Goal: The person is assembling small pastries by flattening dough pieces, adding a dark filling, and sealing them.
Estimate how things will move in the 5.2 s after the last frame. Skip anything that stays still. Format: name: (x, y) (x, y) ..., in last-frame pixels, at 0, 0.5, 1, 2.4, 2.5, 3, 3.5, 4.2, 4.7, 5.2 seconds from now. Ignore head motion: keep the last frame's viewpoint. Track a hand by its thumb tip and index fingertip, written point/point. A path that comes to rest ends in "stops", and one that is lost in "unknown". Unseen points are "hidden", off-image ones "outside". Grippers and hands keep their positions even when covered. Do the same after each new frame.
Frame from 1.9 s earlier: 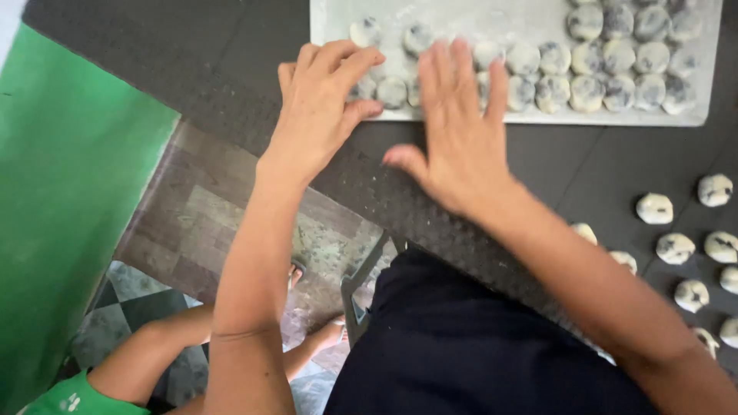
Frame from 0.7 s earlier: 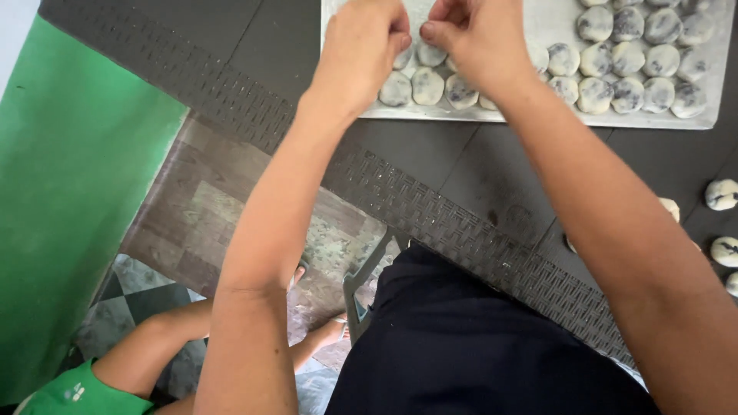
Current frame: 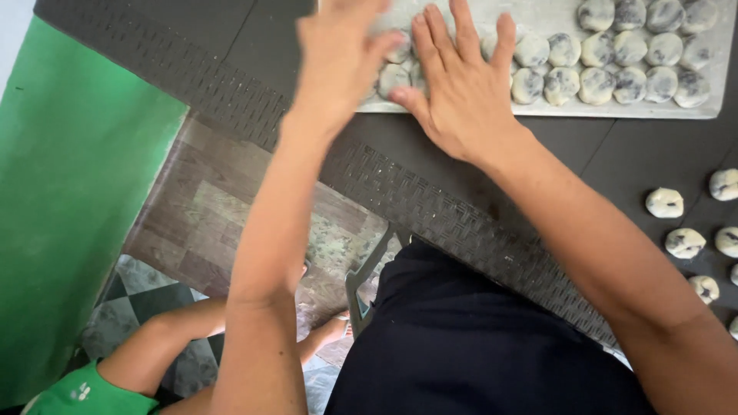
filled dough ball: (664, 203) (664, 203) (669, 205) (361, 42) stops
filled dough ball: (724, 184) (724, 184) (724, 184) (724, 184) (724, 184) (724, 184) (737, 187) (599, 3) (572, 7) (570, 1)
filled dough ball: (589, 230) (589, 230) (589, 230) (589, 230) (589, 230) (589, 230) (589, 230) (572, 10) (538, 10) (542, 2)
left hand: (397, 39)/(393, 6) (379, 93)/(381, 64) (339, 57)/(338, 32) (368, 53)/(370, 23) (355, 39)/(363, 10) (290, 8)/outside (617, 221)/(634, 205) (571, 25)/(589, 2) (536, 5)/outside (547, 11)/outside
right hand: (392, 90)/(419, 18) (358, 142)/(390, 44) (677, 213)/(680, 195) (373, 103)/(412, 17) (364, 109)/(410, 19) (309, 116)/(345, 27) outside (592, 17)/outside outside (569, 6)/outside

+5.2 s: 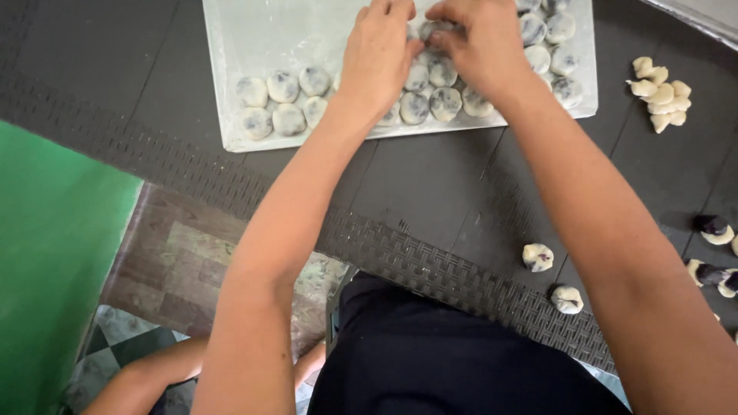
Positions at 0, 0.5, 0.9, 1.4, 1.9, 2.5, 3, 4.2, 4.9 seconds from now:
filled dough ball: (583, 237) (583, 237) (583, 237) (468, 146) (338, 45) (344, 49) (333, 52) stops
filled dough ball: (631, 227) (631, 227) (631, 227) (626, 225) (368, 36) (373, 48) hidden hidden (366, 45)
left hand: (416, 44)/(409, 20) (417, 40)/(416, 38) (545, 137)/(546, 133) (571, 236)/(590, 240) (323, 29)/(330, 10) (348, 60)/(349, 38) (321, 42)/(325, 9) (188, 124)/(198, 103) (183, 125)/(182, 96)
right hand: (432, 38)/(430, 18) (397, 81)/(432, 21) (537, 127)/(532, 82) (621, 228)/(640, 226) (378, 27)/(372, 20) (372, 50)/(375, 31) (307, 113)/(347, 33) (280, 135)/(320, 38) (221, 171)/(243, 72)

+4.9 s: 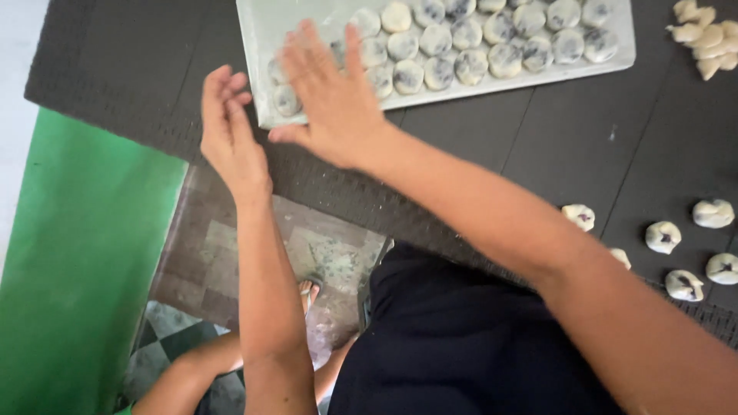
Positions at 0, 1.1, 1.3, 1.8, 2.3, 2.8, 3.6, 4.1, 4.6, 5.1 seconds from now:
filled dough ball: (578, 218) (562, 221) (412, 111) (298, 27) (301, 32) (297, 35) (292, 39) stops
filled dough ball: (662, 236) (597, 204) (436, 105) (330, 25) (324, 30) stops
filled dough ball: (713, 213) (713, 213) (713, 213) (713, 213) (713, 213) (713, 213) (696, 207) (256, 36) (263, 35) (262, 45)
left hand: (228, 99)/(225, 72) (560, 228)/(566, 209) (398, 110)/(398, 98) (294, 31)/(292, 14) (304, 32)/(294, 15) (236, 16)/outside (214, 13)/outside (210, 16)/(228, 12) (231, 21)/(234, 5) (203, 9)/outside
right hand: (262, 142)/(277, 51) (599, 211)/(607, 188) (433, 106)/(439, 92) (323, 22)/(324, 11) (318, 34)/(317, 7) (255, 100)/(278, 19) (679, 209)/(706, 201) (255, 34)/(242, 20) (268, 43)/(256, 6) (293, 86)/(314, 10)

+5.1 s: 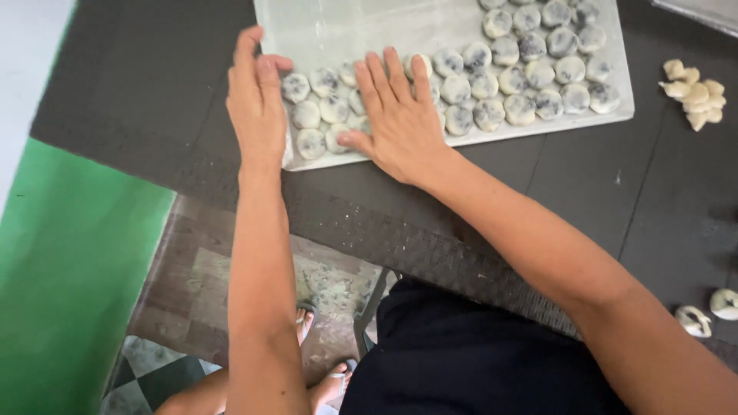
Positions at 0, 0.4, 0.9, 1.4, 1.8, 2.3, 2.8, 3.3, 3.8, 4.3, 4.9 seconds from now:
filled dough ball: (628, 296) (628, 296) (628, 296) (628, 296) (628, 296) (628, 296) (650, 314) (461, 15) (430, 18) (447, 26) (445, 25)
filled dough ball: (693, 320) (693, 320) (693, 320) (693, 320) (693, 320) (693, 320) (696, 322) (508, 22) (460, 17) (463, 28) (460, 27)
left hand: (262, 61)/(264, 31) (268, 62)/(273, 37) (247, 55)/(253, 31) (248, 57)/(259, 33) (280, 66)/(286, 52) (718, 260)/(729, 255) (670, 310)/(664, 306) (464, 25)/(470, 2) (433, 8)/outside (451, 31)/(448, 14) (447, 36)/(449, 13)
right hand: (335, 130)/(357, 60) (331, 134)/(344, 65) (280, 152)/(300, 72) (301, 147)/(318, 70) (415, 119)/(447, 43) outside/(727, 191) (706, 328)/(720, 320) (513, 34)/(511, 34) (461, 14)/outside (460, 28)/(456, 15) (469, 8)/(462, 4)

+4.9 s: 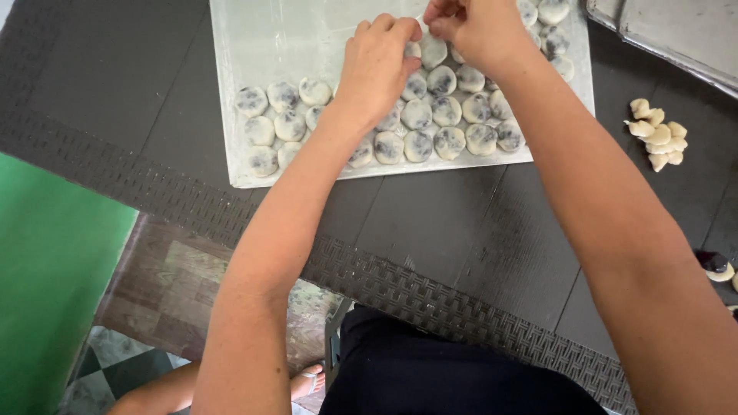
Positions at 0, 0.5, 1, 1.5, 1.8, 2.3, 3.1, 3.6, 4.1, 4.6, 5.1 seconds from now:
filled dough ball: (676, 349) (676, 349) (676, 349) (676, 349) (676, 349) (676, 349) (676, 349) (675, 349) (544, 91) outside hidden
left hand: (415, 61)/(417, 38) (414, 57)/(417, 34) (415, 55)/(416, 43) (368, 11)/(367, 23) (389, 65)/(391, 33) (386, 61)/(392, 44) (465, 25)/(453, 33) (593, 285)/(629, 279) (408, 250)/(418, 230) (399, 227)/(404, 211) (398, 223)/(403, 208)
right hand: (439, 33)/(432, 29) (438, 48)/(433, 41) (427, 57)/(426, 37) (368, 106)/(402, 38) (414, 100)/(444, 39) (389, 129)/(425, 55) (407, 133)/(444, 70) (683, 363)/(697, 337) (553, 97)/(550, 87) outside outside

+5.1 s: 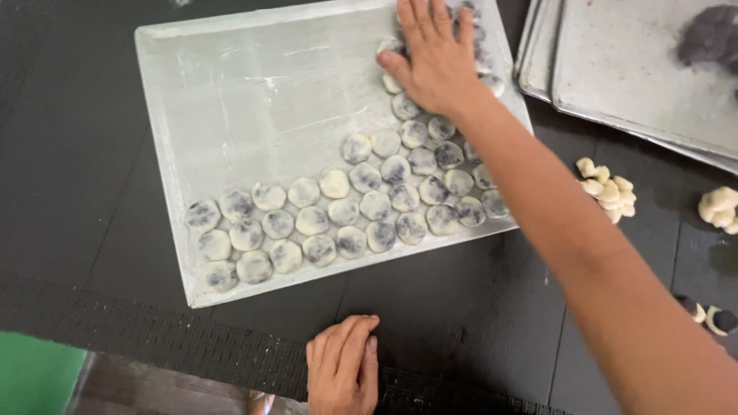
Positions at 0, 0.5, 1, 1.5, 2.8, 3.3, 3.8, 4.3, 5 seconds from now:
dough disc with dark filling: (688, 308) (688, 308) (688, 308) (705, 324) outside (657, 379) (642, 358) (653, 365) hidden
left hand: (371, 340)/(375, 321) (392, 350)/(393, 330) (689, 332)/(712, 323) (714, 329)/(733, 334) outside (686, 374)/(682, 376) (649, 370)/(675, 350) (676, 383)/(672, 374) (657, 358)/(675, 340)
right hand: (379, 57)/outside (428, 81)/(458, 17) outside (730, 323)/(725, 329) outside (707, 409)/(717, 408) (672, 380)/(685, 374) (670, 372)/(680, 378) (667, 344)/(688, 293)

